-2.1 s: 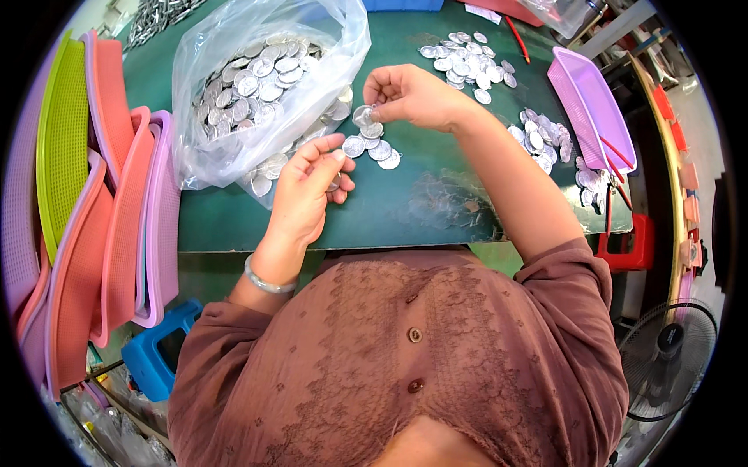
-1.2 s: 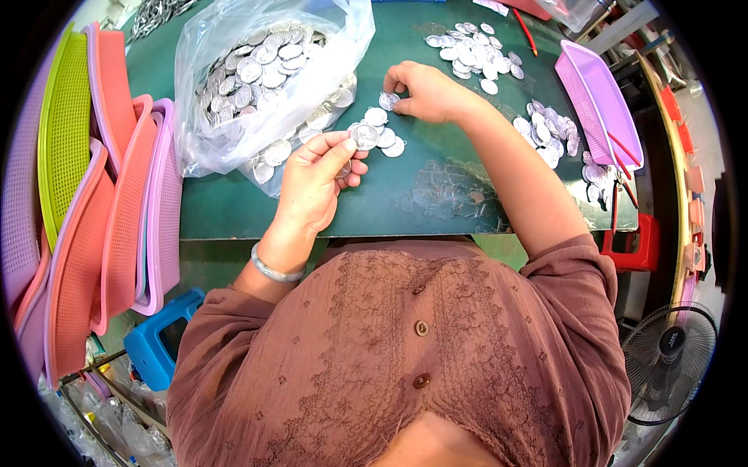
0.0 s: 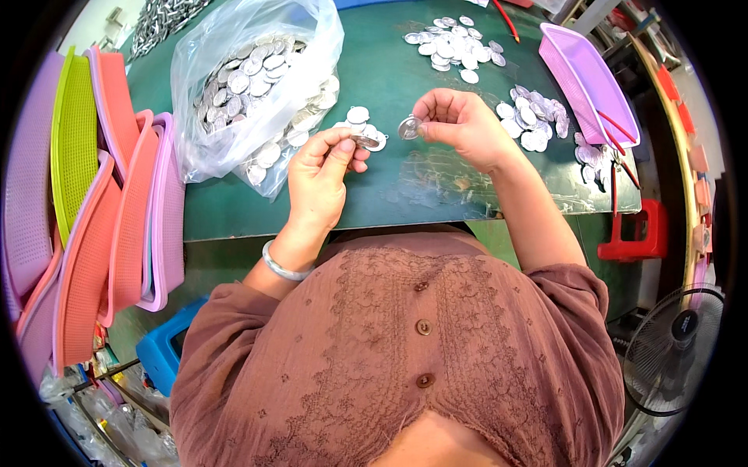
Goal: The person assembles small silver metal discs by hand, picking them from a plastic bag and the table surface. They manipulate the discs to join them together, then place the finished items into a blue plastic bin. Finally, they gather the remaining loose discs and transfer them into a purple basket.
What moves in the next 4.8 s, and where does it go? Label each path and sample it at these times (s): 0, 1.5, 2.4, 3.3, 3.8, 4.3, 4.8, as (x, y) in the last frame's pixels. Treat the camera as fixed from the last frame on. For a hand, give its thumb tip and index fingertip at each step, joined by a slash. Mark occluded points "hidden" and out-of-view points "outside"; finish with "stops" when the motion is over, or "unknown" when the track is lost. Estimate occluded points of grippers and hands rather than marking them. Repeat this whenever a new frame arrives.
silver metal disc: (409, 128) (436, 145) (421, 151) (429, 146) (427, 142) (426, 145) (445, 71)
silver metal disc: hidden (391, 173) hidden (401, 177) (399, 179) (400, 180) (358, 173)
left hand: (350, 141)/(357, 132) (396, 144)/(407, 144) (410, 145)/(415, 145) (406, 150)/(415, 152) (410, 151)/(415, 153) (413, 150)/(418, 152) (364, 146)/(373, 147)
right hand: (421, 131)/(416, 120) (450, 147)/(444, 139) (436, 164)/(437, 133) (449, 148)/(444, 136) (447, 143)/(442, 131) (438, 149)/(427, 136) (454, 78)/(450, 65)

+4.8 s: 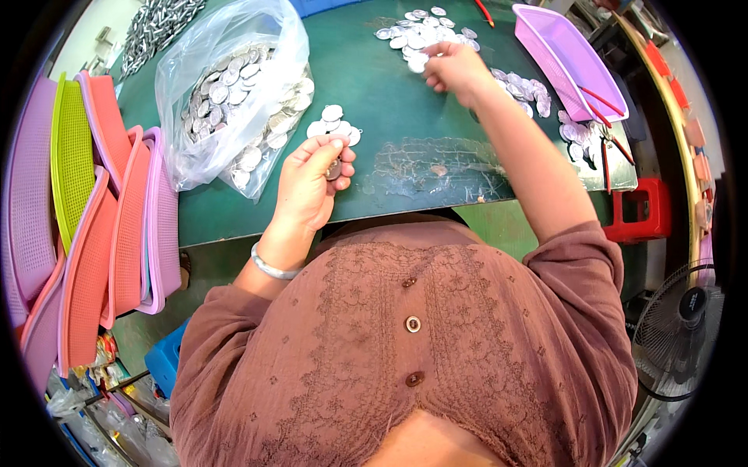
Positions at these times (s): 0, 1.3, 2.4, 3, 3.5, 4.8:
silver metal disc: (331, 124) (325, 120) (322, 132) (481, 92) hidden hidden
silver metal disc: (332, 113) (332, 113) (332, 113) (332, 113) (332, 113) (326, 131)
silver metal disc: (333, 169) hidden (312, 164) (293, 169) (298, 175) hidden
left hand: (337, 142)/(346, 142) (323, 132)/(330, 122) (310, 137)/(315, 126) (292, 145)/(301, 138) (299, 148)/(308, 143) (319, 139)/(322, 127)
right hand: (426, 68)/(422, 55) (337, 133)/(337, 125) (332, 119)/(332, 126) (487, 82)/(487, 85) (352, 116)/(358, 103) (336, 134)/(333, 122)

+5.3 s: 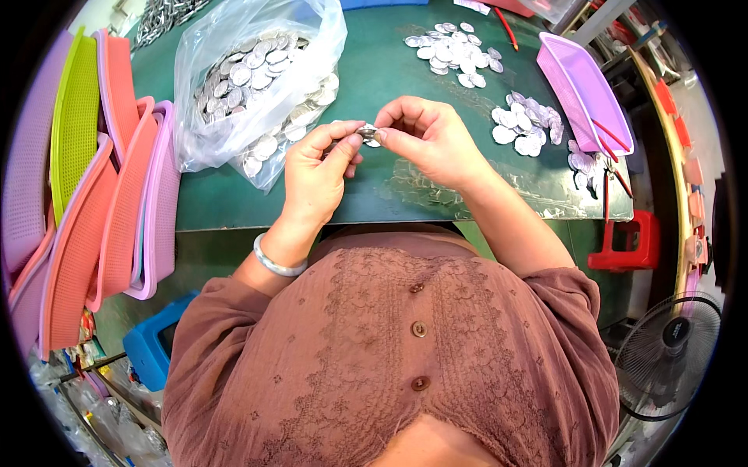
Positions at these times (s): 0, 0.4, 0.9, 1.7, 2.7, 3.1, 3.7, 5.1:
silver metal disc: (368, 132) (393, 140) (422, 148) (452, 148) (436, 61) stops
silver metal disc: hidden hidden hidden hidden (508, 122) (497, 119) (502, 125) (496, 132)
left hand: (357, 139)/(361, 126) (378, 146)/(384, 135) (405, 143)/(411, 142) (429, 145)/(434, 142) (422, 61)/(421, 55) (466, 118)/(466, 113) (496, 126)/(496, 126) (481, 130)/(491, 125)
right hand: (379, 136)/(379, 132) (401, 135)/(398, 136) (432, 139)/(424, 141) (451, 139)/(446, 145) (506, 126)/(507, 114) (500, 127)/(494, 111) (506, 128)/(506, 120) (505, 143)/(503, 137)

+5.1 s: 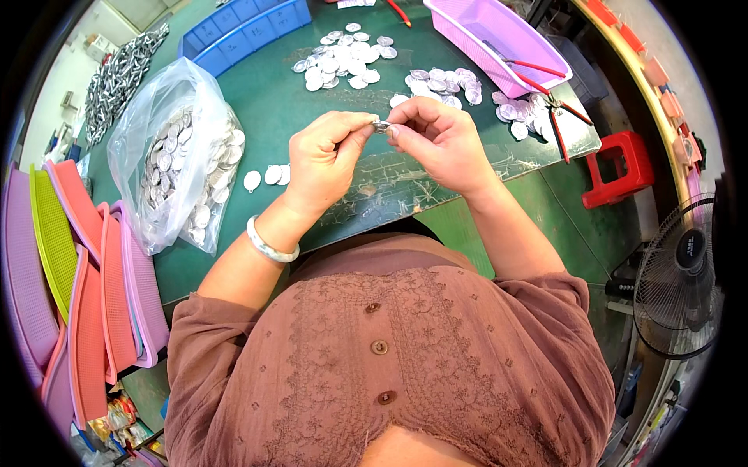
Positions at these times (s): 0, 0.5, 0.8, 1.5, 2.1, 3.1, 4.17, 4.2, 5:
silver metal disc: (381, 125) (412, 115) hidden hidden hidden hidden hidden hidden hidden
silver metal disc: (272, 174) (272, 174) (272, 174) (272, 162) (265, 178) (271, 187) (272, 189) stops
left hand: (366, 129)/(373, 120) (335, 137)/(337, 130) (250, 178)/(255, 172) (260, 187)/(265, 180) (261, 187)/(266, 182) (264, 194)/(264, 188) (259, 190)/(268, 194) stops
right hand: (395, 131)/(390, 126) (416, 111)/(417, 110) (373, 117)/(376, 108) (281, 159)/(286, 160) (282, 178)/(280, 178) (282, 179)/(280, 183) (289, 180)/(288, 183) (289, 181)/(288, 184) (290, 185)/(292, 193)

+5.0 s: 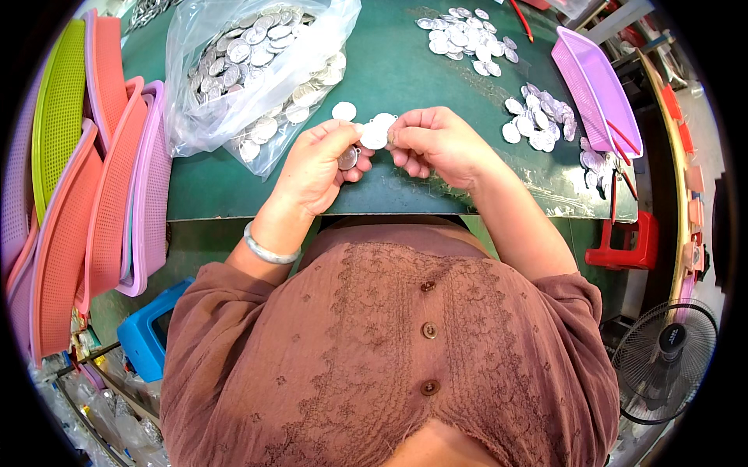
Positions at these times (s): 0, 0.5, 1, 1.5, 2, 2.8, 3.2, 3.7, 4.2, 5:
silver metal disc: (373, 137) (351, 139) (363, 159) (372, 153) (374, 158) (365, 155) (371, 158) (362, 156) (393, 168) hidden
silver metal disc: (385, 120) (383, 122) (385, 141) (391, 128) (397, 128) (439, 113) (463, 111) (482, 112) (453, 133) (424, 145)
silver metal disc: (347, 158) (332, 153) (348, 165) (358, 162) (360, 166) (351, 163) (357, 165) (349, 162) hidden hidden
left hand: (357, 126)/(362, 136) (338, 129)/(347, 123) (366, 134)/(375, 130) (372, 129)/(378, 127) (376, 133)/(384, 131) (367, 133)/(376, 129) (373, 137)/(384, 133) (362, 138)/(373, 131) (403, 145)/(410, 136) (415, 146)/(422, 136)
right hand: (395, 136)/(390, 145) (392, 131)/(390, 110) (392, 140)/(380, 117) (402, 132)/(396, 130) (409, 126)/(399, 122) (451, 119)/(442, 108) (474, 118)/(470, 108) (494, 121)/(495, 113) (470, 140)/(469, 131) (447, 169)/(446, 158)

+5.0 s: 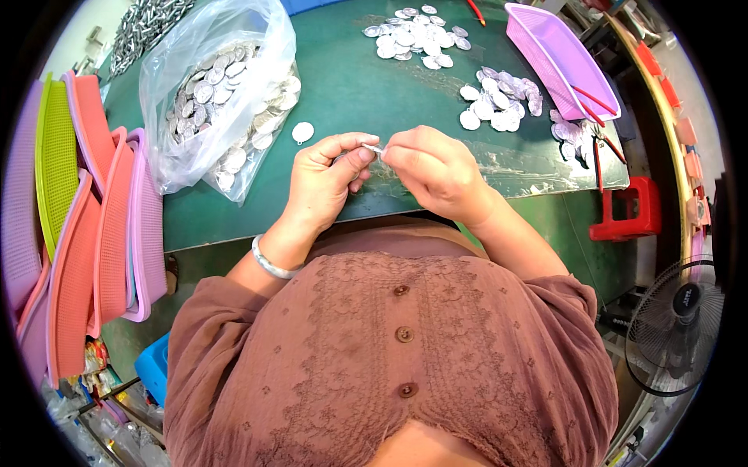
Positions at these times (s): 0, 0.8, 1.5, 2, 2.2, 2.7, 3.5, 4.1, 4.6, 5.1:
silver metal disc: hidden hidden (277, 184) (279, 181) (293, 173) (330, 168) (362, 167) (373, 174) (379, 175) (381, 174)
silver metal disc: (373, 148) (447, 117) (464, 117) stops
silver metal disc: (303, 132) (303, 132) (303, 132) (305, 126) (310, 137) (353, 137) (392, 138) (404, 139) (411, 141) (410, 144)
left hand: (368, 151)/(374, 140) (323, 158)/(328, 146) (280, 174)/(285, 151) (282, 167)/(289, 153) (294, 150)/(302, 141) (337, 138)/(346, 135) (370, 136)/(381, 137) (387, 148)/(394, 143) (393, 149)/(400, 145) (393, 147)/(400, 145)
right hand: (398, 167)/(391, 156) (460, 115)/(452, 107) (375, 120)/(373, 109) (311, 124)/(308, 115) (318, 123)/(315, 129) (373, 121)/(360, 124) (408, 132)/(397, 133) (420, 135)/(407, 134) (429, 141)/(414, 140) (429, 147)/(417, 144)

